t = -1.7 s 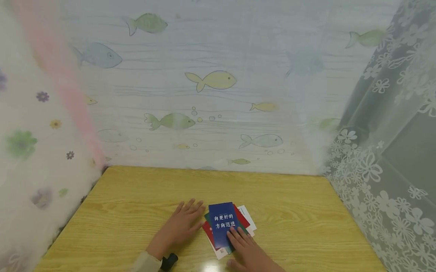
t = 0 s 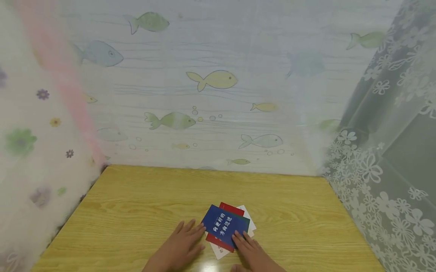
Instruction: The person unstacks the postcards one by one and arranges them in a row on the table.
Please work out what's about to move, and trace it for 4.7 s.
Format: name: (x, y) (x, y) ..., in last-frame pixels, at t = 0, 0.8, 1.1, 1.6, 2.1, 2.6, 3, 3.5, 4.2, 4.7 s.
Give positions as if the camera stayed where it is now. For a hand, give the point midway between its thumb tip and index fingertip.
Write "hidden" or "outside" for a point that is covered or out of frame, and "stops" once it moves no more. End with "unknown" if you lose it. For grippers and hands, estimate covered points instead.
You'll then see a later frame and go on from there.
left hand: (203, 238) (204, 247) (201, 240) (199, 230) (203, 224) (204, 222) (204, 223) (204, 224) (203, 226) (200, 222)
right hand: (229, 250) (232, 246) (237, 239) (243, 231) (241, 229) (240, 229) (240, 230) (239, 230) (239, 230) (237, 227)

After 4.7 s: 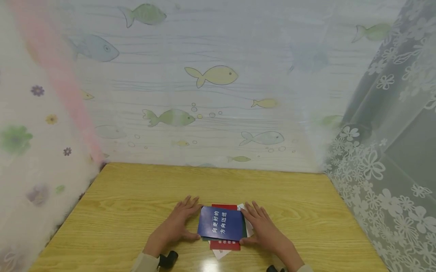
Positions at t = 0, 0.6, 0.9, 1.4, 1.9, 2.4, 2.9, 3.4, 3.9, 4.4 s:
blue postcard with white text: (221, 223) (215, 217) (211, 214) (209, 210) (206, 205) (203, 198) (204, 191) (208, 187) (213, 184) (214, 184)
left hand: (200, 220) (194, 214) (191, 212) (189, 208) (185, 204) (183, 197) (185, 190) (190, 185) (195, 183) (197, 183)
right hand: (237, 225) (233, 218) (229, 215) (226, 211) (223, 206) (220, 200) (220, 192) (224, 188) (228, 184) (228, 184)

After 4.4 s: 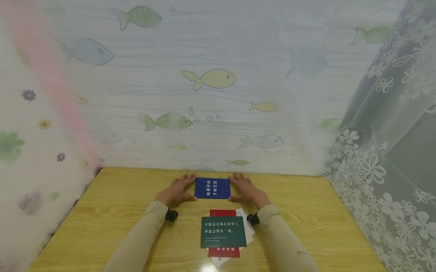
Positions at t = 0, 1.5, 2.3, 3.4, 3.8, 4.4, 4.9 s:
left hand: (195, 187) (198, 191) (202, 215) unknown
right hand: (227, 188) (233, 189) (233, 219) (238, 230) stops

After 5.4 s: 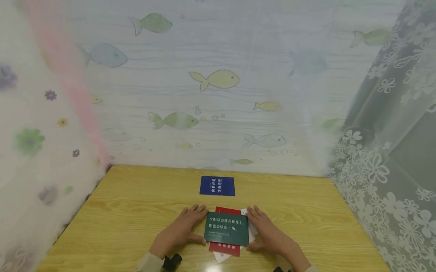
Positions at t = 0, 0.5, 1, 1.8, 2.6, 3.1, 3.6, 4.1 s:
dark green postcard with white text: (227, 228) (226, 224) (225, 221) (227, 221) (231, 217) (237, 214) (241, 213) (245, 209)
left hand: (206, 225) (204, 221) (204, 219) (205, 219) (210, 214) (217, 211) (221, 209) (227, 206)
right hand: (244, 230) (243, 225) (244, 223) (244, 222) (248, 218) (253, 216) (257, 214) (261, 212)

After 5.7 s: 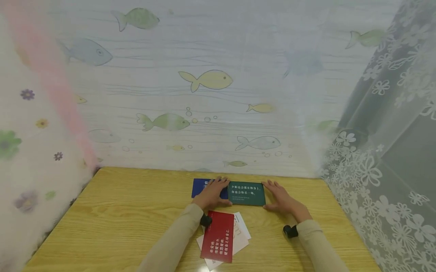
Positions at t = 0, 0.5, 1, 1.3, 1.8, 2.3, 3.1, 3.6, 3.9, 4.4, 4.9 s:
left hand: (230, 192) (230, 190) (229, 190) (228, 189) (228, 190) (230, 191) (216, 215) (212, 225) (208, 232) (200, 251) (201, 267)
right hand: (261, 194) (261, 192) (259, 191) (259, 191) (258, 191) (258, 193) (229, 243) (215, 267) (215, 271) (222, 266) (225, 261)

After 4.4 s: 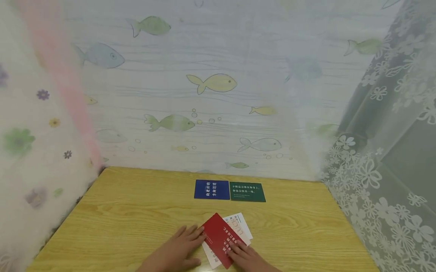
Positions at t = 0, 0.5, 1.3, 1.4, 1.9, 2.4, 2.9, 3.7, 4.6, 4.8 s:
red postcard with white text: (222, 240) (221, 241) (221, 242) (222, 242) (223, 241) (222, 241) (222, 244) (218, 240) (206, 236) (204, 234)
left hand: (203, 249) (204, 265) (202, 248) (202, 249) (201, 240) (203, 239) (203, 241) (196, 237) (186, 233) (184, 232)
right hand: (225, 264) (228, 260) (240, 245) (240, 244) (237, 240) (237, 240) (237, 243) (235, 241) (225, 235) (223, 234)

